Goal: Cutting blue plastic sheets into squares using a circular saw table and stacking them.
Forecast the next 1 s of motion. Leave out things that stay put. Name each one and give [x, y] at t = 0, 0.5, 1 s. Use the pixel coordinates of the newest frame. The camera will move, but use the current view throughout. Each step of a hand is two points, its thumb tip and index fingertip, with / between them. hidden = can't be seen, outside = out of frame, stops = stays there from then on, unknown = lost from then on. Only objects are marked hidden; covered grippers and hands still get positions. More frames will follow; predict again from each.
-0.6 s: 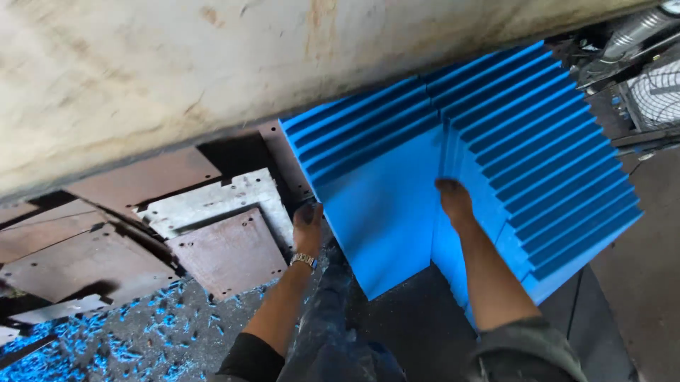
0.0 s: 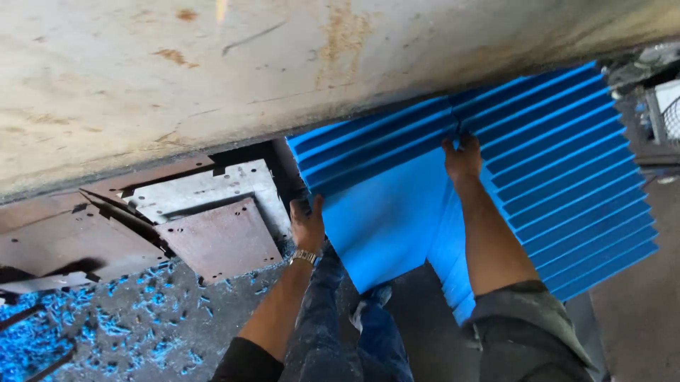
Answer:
blue plastic sheet: [385, 215] [435, 271] [417, 378]
left hand: [319, 195]/[305, 202] [352, 301]/[350, 295] outside
right hand: [445, 138]/[462, 132] [509, 241]/[519, 232] [489, 307]/[484, 305]

